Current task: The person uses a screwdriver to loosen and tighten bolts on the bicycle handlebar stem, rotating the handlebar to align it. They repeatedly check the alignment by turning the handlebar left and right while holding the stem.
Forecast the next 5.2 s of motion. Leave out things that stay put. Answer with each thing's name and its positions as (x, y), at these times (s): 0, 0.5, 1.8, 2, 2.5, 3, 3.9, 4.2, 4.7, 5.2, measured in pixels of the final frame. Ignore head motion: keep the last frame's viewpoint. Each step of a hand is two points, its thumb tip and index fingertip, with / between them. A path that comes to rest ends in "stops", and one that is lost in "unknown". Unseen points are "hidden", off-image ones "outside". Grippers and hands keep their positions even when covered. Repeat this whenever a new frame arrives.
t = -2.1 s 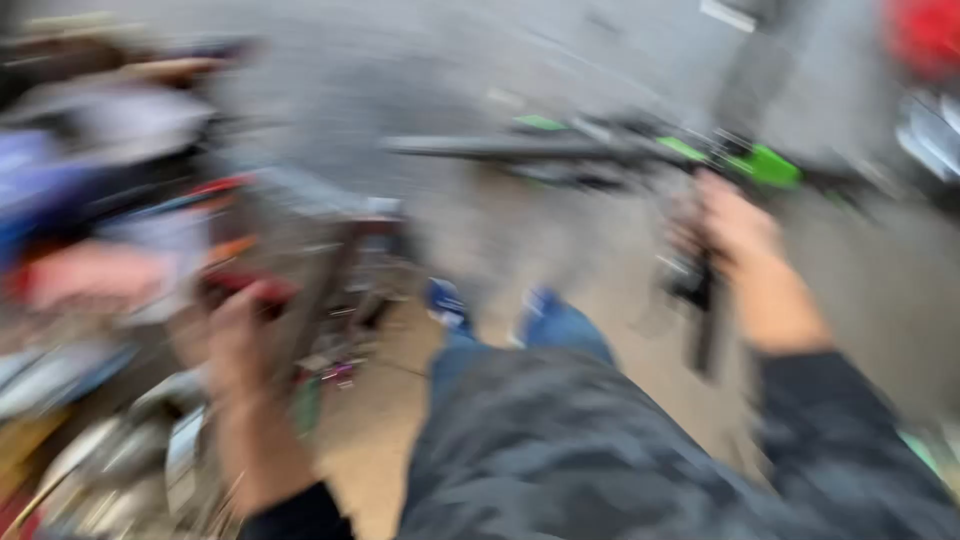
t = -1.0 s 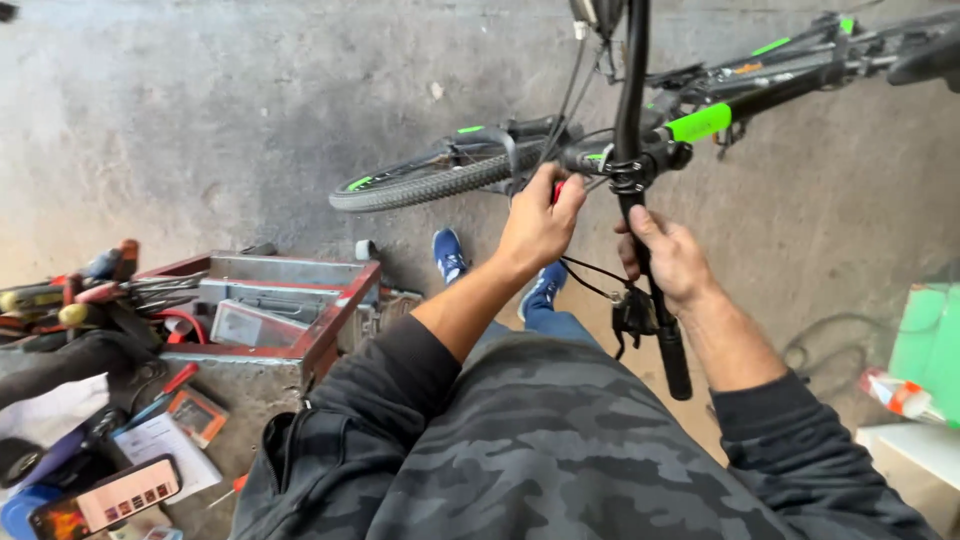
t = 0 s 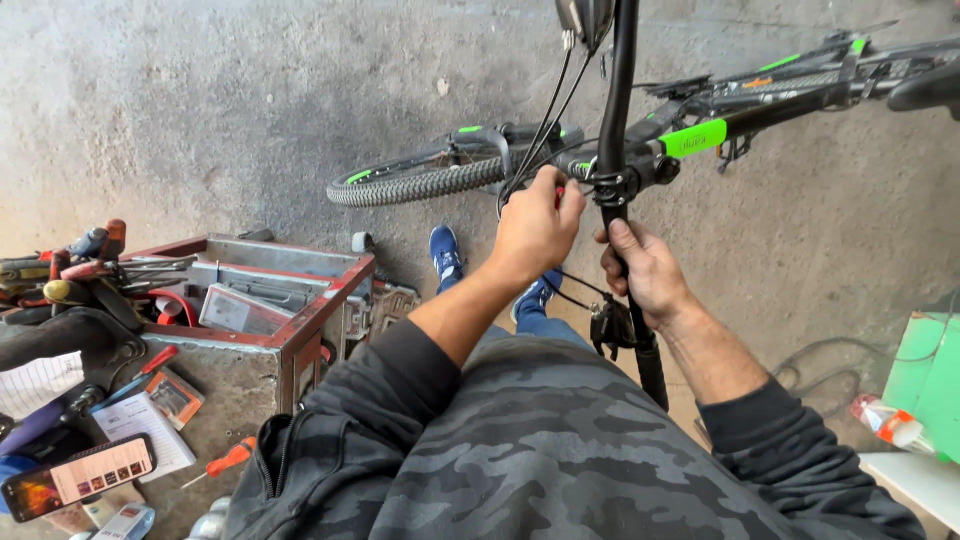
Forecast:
black and green mountain bicycle: (663, 148) (671, 150) (719, 151) (714, 141) (704, 123) (695, 120) (697, 107) (694, 108) (686, 102) (714, 91)
red and black folding multi-tool: (561, 192) (580, 194) (635, 177) (622, 171) (596, 165) (592, 213) (600, 230) (595, 185) (597, 174) (597, 158)
left hand: (574, 189)/(567, 192) (604, 195)/(589, 191) (641, 207)/(628, 188) (620, 207)/(614, 179) (627, 164)/(599, 177) (619, 182)/(603, 203) (625, 174)/(618, 197) (618, 177)/(603, 206) (617, 181)/(590, 187) (628, 160)/(595, 183)
right hand: (621, 221)/(603, 239) (626, 222)/(608, 241) (670, 214)/(648, 231) (664, 219)/(646, 246) (654, 204)/(637, 236) (653, 196)/(636, 219) (649, 191)/(636, 221) (648, 192)/(640, 221) (645, 183)/(639, 217) (657, 163)/(640, 196)

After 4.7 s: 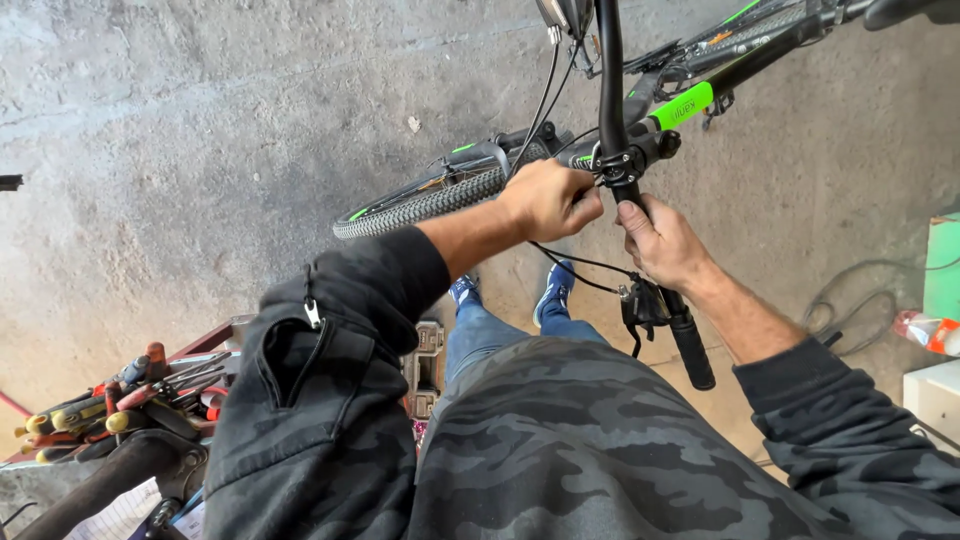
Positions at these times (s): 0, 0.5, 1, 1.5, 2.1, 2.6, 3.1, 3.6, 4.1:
black and green mountain bicycle: (655, 121) (679, 110) (685, 108) (710, 162) (721, 137) (729, 110) (715, 109) stops
red and black folding multi-tool: (581, 193) (579, 179) (583, 207) (634, 240) (658, 242) (634, 167) (644, 165) (640, 167) (636, 180)
left hand: (600, 199)/(575, 206) (608, 178)/(579, 202) (626, 162)/(609, 185) (674, 181)/(667, 202) (718, 144)/(685, 200) (665, 182)/(661, 197) (666, 190)/(637, 180) (673, 166)/(646, 195) (658, 145)/(641, 172)
right hand: (626, 199)/(624, 231) (635, 179)/(623, 211) (625, 173)/(610, 199) (659, 200)/(635, 218) (657, 202)/(644, 215) (657, 177)/(649, 218) (651, 179)/(643, 215) (652, 183)/(637, 213) (651, 181)/(636, 207)

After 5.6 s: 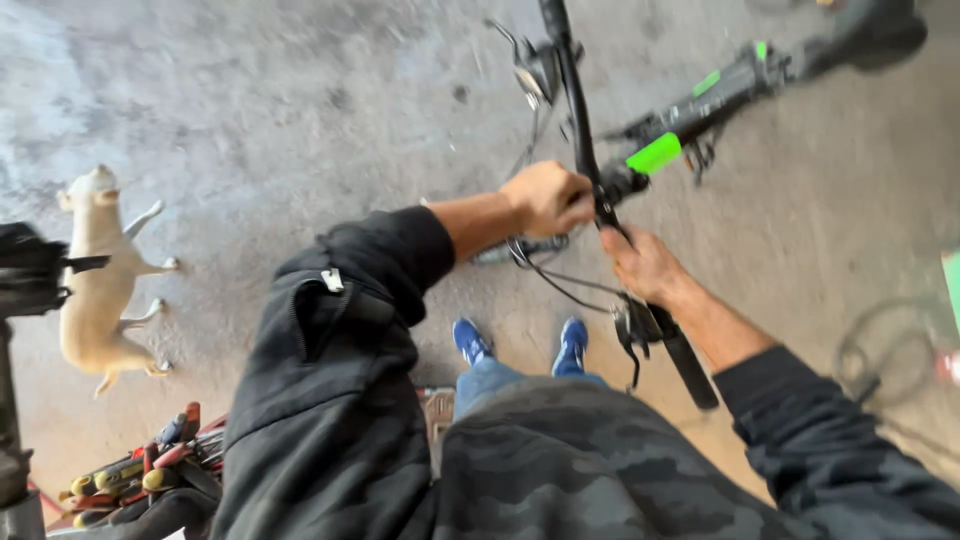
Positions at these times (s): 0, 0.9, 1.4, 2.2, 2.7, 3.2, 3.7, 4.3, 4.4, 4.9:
black and green mountain bicycle: (633, 165) (645, 212) (707, 236) (751, 274) (750, 257) (708, 256) (661, 246) (676, 249) (691, 256) (675, 246)
red and black folding multi-tool: (576, 199) (539, 196) (516, 456) (541, 471) (596, 392) (616, 382) (571, 374) (532, 423) (532, 437) (536, 443)
left hand: (594, 210)/(566, 207) (543, 160)/(538, 190) (493, 405)/(503, 439) (579, 456)/(561, 455) (625, 377)/(598, 365) (647, 378)/(634, 372) (596, 362)/(579, 358) (550, 404)/(538, 402) (555, 418)/(542, 417) (558, 425)/(545, 425)
right hand: (604, 235)/(611, 262) (637, 283)/(623, 261) (671, 402)/(628, 391) (698, 404)/(648, 412) (688, 449)/(647, 437) (697, 443)/(653, 433) (649, 433)/(616, 425) (675, 414)/(659, 433) (690, 412)/(654, 420) (665, 374)/(630, 369)

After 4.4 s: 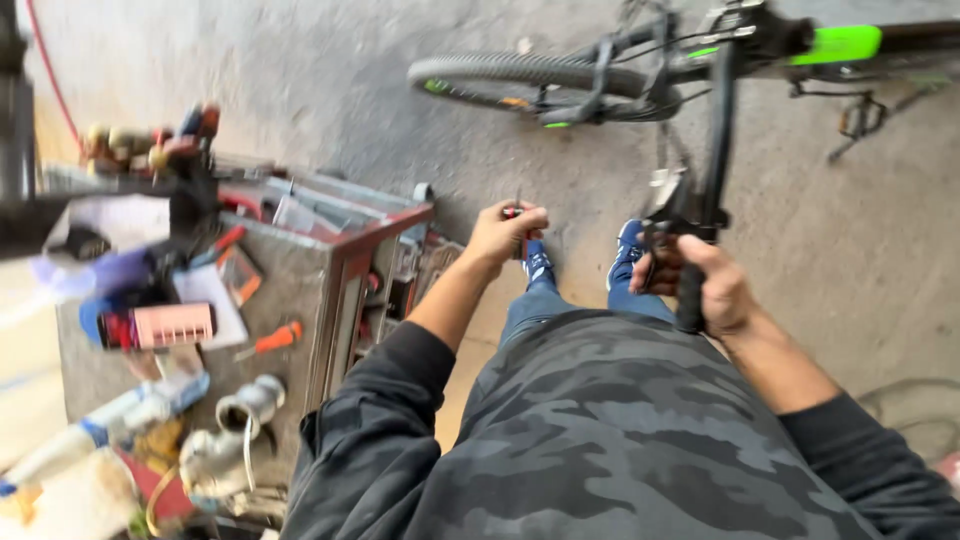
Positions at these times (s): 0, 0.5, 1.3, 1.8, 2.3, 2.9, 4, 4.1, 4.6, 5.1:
black and green mountain bicycle: (798, 46) (786, 22) outside outside outside outside outside outside outside outside
red and black folding multi-tool: (519, 225) (521, 236) (486, 252) (492, 236) (490, 239) (516, 239) (660, 49) (661, 68) (707, 18) (727, 43)
left hand: (549, 215)/(538, 213) (549, 225)/(537, 224) (506, 232)/(497, 235) (515, 215)/(503, 218) (508, 223)/(499, 227) (537, 232)/(535, 235) (698, 27)/(687, 26) (697, 49)/(685, 50) (722, 29)/outside (743, 55)/(733, 8)
right hand: (688, 236)/(646, 239) (685, 188)/(650, 179) (624, 119)/(598, 151) (633, 88)/(597, 115) (624, 83)/(593, 105) (729, 129)/(676, 149) (766, 141)/(702, 156) (768, 144)/(704, 157) (761, 141)/(706, 161) (726, 120)/(674, 143)

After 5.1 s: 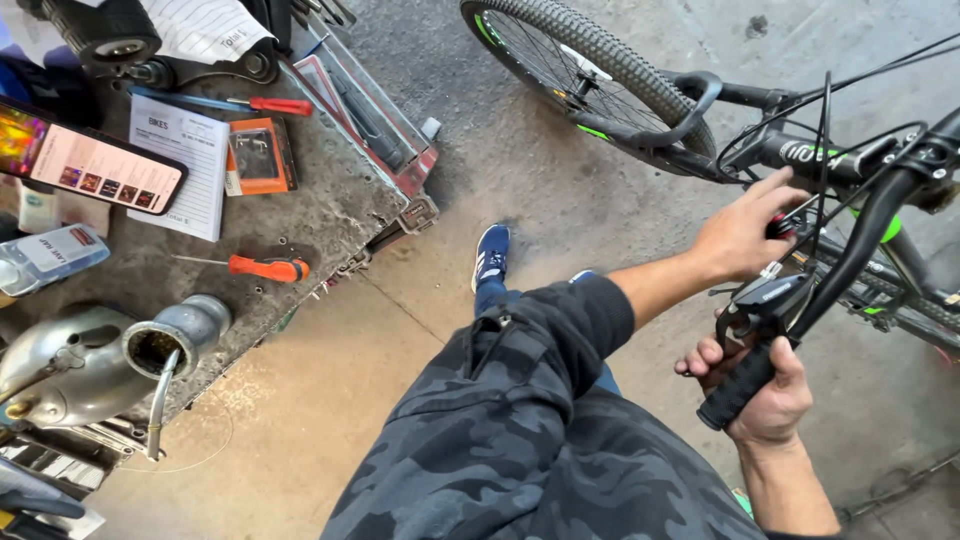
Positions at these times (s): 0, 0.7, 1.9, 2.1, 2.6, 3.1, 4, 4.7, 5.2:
black and green mountain bicycle: (862, 202) (754, 176) (729, 86) (876, 137) outside outside outside outside outside
red and black folding multi-tool: (777, 226) (511, 273) (365, 431) outside (571, 337) (565, 329) (640, 320) (692, 452) (703, 388)
left hand: (782, 246)/(800, 203) (519, 284)/(516, 266) (237, 440)/(370, 395) outside (610, 357)/(573, 337) (594, 355)/(569, 324) (685, 320)/(662, 293) (686, 387)/(736, 417) (740, 326)/(718, 361)
right hand: (785, 340)/(721, 316) (873, 173)/(849, 152) (813, 17)/(790, 44) (791, 216)/(772, 243) (778, 303)/(745, 317) (792, 347)/(776, 317) (798, 363)/(756, 327) (759, 510)/(892, 465) (718, 428)/(797, 390)

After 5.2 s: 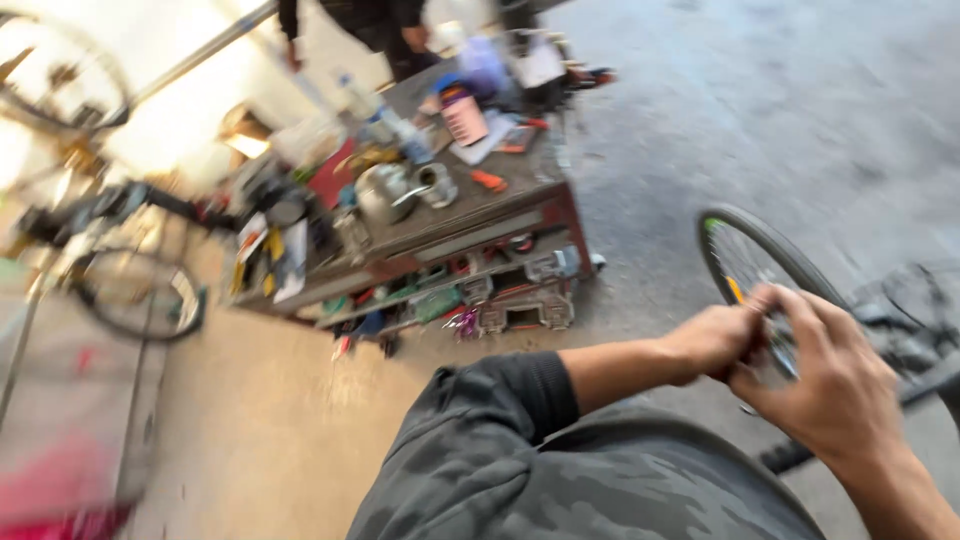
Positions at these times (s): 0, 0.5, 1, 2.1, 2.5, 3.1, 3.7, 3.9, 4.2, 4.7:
red and black folding multi-tool: (746, 353) (739, 375) (733, 343) (729, 345) (756, 356) (713, 357) (746, 317) (739, 322) (741, 339) (842, 363)
left hand: (767, 280)/(762, 342) (768, 289)/(762, 352) (731, 287)/(738, 350) (752, 308)/(746, 357) (776, 320)/(754, 379) (751, 330)/(744, 361) (762, 339)/(755, 335) (759, 347)/(771, 331) (750, 370)/(770, 353) (866, 394)/(872, 379)
right hand: (747, 367)/(785, 286) (747, 383)/(784, 292) (724, 361)/(739, 277) (726, 357)/(730, 272) (770, 382)/(767, 315) (764, 370)/(755, 312) (811, 322)/(790, 321) (802, 336)/(799, 341) (807, 359)/(802, 369) (919, 401)/(894, 408)

